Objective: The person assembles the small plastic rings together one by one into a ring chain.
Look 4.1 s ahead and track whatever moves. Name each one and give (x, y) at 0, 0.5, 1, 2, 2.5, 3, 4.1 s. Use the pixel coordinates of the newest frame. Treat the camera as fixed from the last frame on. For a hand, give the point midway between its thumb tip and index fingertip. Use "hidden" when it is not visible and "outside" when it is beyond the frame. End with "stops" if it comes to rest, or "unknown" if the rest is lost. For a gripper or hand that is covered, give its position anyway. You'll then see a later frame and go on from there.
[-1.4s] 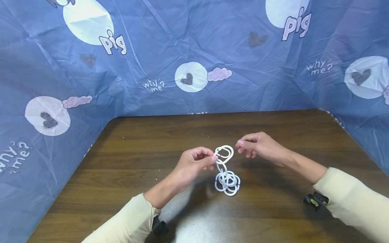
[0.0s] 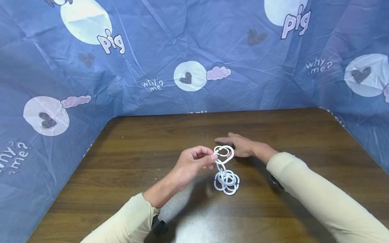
white plastic ring: (221, 151) (223, 151) (233, 145) (234, 140) (232, 151) (238, 160) (238, 126)
left hand: (213, 155) (213, 156) (213, 155) (215, 155) (218, 158) (214, 157) (222, 171)
right hand: (218, 148) (218, 151) (227, 145) (227, 142) (223, 155) (231, 165) (234, 123)

